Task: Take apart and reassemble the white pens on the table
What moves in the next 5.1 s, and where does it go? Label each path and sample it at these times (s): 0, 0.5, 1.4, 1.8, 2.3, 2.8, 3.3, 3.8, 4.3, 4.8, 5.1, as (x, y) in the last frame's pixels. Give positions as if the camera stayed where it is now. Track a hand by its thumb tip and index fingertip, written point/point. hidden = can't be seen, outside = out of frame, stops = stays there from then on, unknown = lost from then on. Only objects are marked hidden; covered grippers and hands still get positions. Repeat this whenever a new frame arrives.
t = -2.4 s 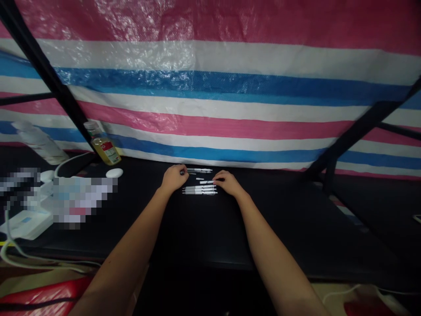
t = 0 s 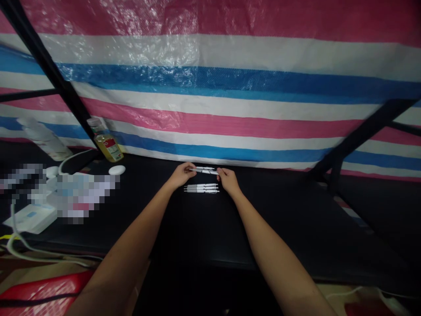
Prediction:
white pen with grey grip: (206, 172) (207, 172) (207, 169) (205, 168) (206, 169) (207, 169) (206, 169) (205, 168) (205, 169) (202, 165) (201, 165)
left hand: (198, 172)/(196, 171) (196, 168)/(195, 175) (195, 167)/(195, 168) (184, 156)/(196, 167) (185, 158)/(196, 168) (184, 157)/(197, 167) (184, 157)/(197, 168) (195, 168)/(195, 167) (192, 168)/(194, 168) (189, 169)/(190, 162) (189, 169)/(189, 162)
right hand: (218, 168)/(219, 179) (217, 169)/(218, 179) (221, 163)/(215, 166) (223, 166)/(215, 164) (222, 167)/(217, 165) (222, 168)/(218, 165) (222, 168)/(218, 165) (218, 169)/(217, 165) (218, 171)/(214, 169) (217, 173)/(215, 164) (214, 175)/(214, 164)

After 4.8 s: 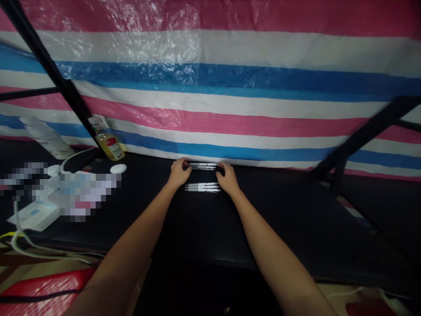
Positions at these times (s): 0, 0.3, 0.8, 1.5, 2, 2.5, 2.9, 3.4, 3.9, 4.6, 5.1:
white pen with grey grip: (203, 183) (203, 183) (203, 183) (203, 183) (203, 183) (203, 183) (203, 183) (203, 183) (205, 186) (208, 172) (208, 173)
left hand: (191, 168)/(191, 161) (190, 167)/(190, 160) (192, 168)/(191, 162) (192, 170)/(191, 165) (192, 172)/(191, 168) (192, 173)/(191, 169) (191, 169)/(192, 169) (197, 180)/(201, 179) (197, 178)/(198, 180) (199, 171)/(201, 171) (200, 170)/(200, 177)
right hand: (218, 172)/(217, 163) (216, 174)/(216, 163) (214, 176)/(215, 164) (215, 173)/(214, 166) (214, 173)/(213, 170) (215, 173)/(214, 171) (218, 171)/(216, 169) (225, 174)/(219, 170) (225, 174)/(220, 171) (217, 168)/(215, 169) (214, 171)/(213, 171)

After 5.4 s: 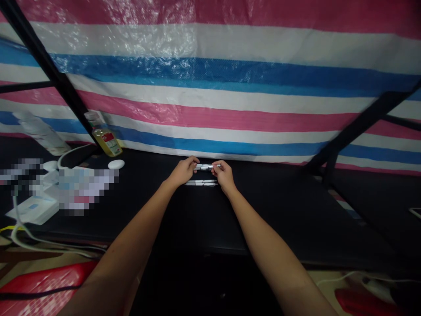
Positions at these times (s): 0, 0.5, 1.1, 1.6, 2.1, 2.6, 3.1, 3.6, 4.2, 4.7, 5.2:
white pen with grey grip: (206, 166) (206, 166) (206, 167) (214, 163) (207, 171) (211, 170) (213, 168) (206, 177) stops
thin pen refill: hidden hidden hidden (199, 162) (200, 166) (201, 170) (201, 174) stops
left hand: (196, 164)/(200, 163) (202, 171)/(203, 159) (200, 169)/(204, 165) (199, 166)/(197, 167) (199, 173)/(200, 173) (199, 173)/(198, 174) (197, 168)/(197, 169) (196, 165)/(198, 166) (199, 170)/(200, 169) stops
right hand: (213, 165)/(213, 165) (213, 165)/(212, 165) (212, 166)/(211, 166) (220, 162)/(219, 162) (213, 169)/(210, 167) (214, 168)/(215, 167) (219, 166)/(219, 164) (211, 174)/(210, 176) (214, 168)/(212, 170) (219, 170)/(216, 172) (215, 171)/(212, 173)

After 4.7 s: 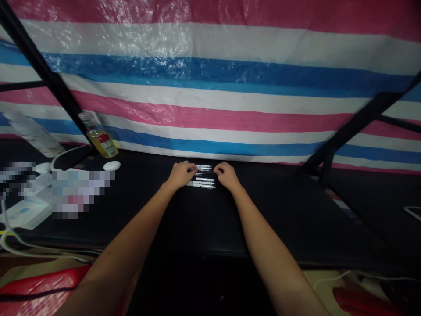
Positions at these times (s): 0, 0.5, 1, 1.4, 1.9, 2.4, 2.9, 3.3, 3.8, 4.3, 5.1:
left hand: (197, 170)/(198, 171) (196, 169)/(198, 169) (188, 167)/(190, 166) (191, 172)/(188, 172) (183, 161)/(183, 166) (189, 166)/(189, 167) (195, 172)/(196, 173) stops
right hand: (216, 170)/(214, 173) (213, 172)/(210, 174) (213, 170)/(211, 172) (217, 169)/(213, 170) (217, 168)/(214, 169) (209, 175)/(201, 174) (208, 177)/(198, 178) (210, 176)/(201, 177) (210, 176)/(200, 177) (209, 176)/(199, 177) (215, 176)/(213, 176)

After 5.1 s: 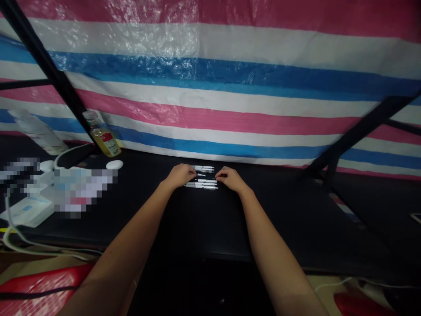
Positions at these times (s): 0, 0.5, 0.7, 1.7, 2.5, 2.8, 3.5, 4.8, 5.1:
left hand: (195, 175)/(197, 177) (195, 176)/(195, 178) (195, 176)/(195, 178) (191, 175)/(191, 174) (192, 173)/(197, 171) (200, 175)/(206, 173) (195, 170)/(196, 170) (197, 175)/(200, 174) (200, 173)/(205, 173)
right hand: (217, 178)/(215, 178) (221, 176)/(218, 178) (221, 176)/(218, 178) (218, 175)/(217, 177) (216, 172)/(215, 175) (210, 172)/(208, 174) (215, 177)/(214, 178) (209, 175)/(206, 174) (211, 172)/(207, 173)

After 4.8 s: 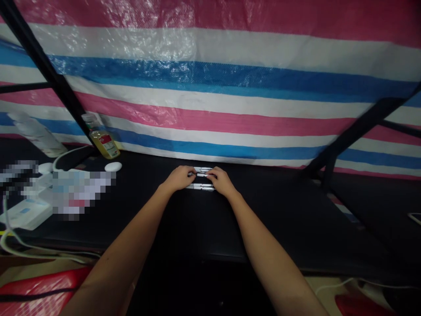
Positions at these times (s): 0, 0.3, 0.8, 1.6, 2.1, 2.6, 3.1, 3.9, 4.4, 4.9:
white pen with grey grip: (204, 175) (204, 174) (203, 171) (203, 172) (203, 171) (204, 171) (203, 172) (206, 164) stops
left hand: (196, 176)/(198, 175) (198, 174)/(203, 174) (196, 167)/(194, 170) (197, 171)/(195, 170) (197, 169)/(197, 167) (197, 167)/(197, 166) (198, 167)/(195, 170) (194, 163)/(196, 166) (193, 162)/(199, 166) (189, 159)/(199, 165)
right hand: (208, 175)/(204, 175) (210, 173)/(206, 174) (210, 170)/(207, 173) (210, 171)/(207, 174) (210, 170)/(207, 173) (210, 171)/(207, 174) (209, 171)/(207, 174) (224, 158)/(212, 161) (222, 164)/(216, 162) (222, 163)/(217, 162)

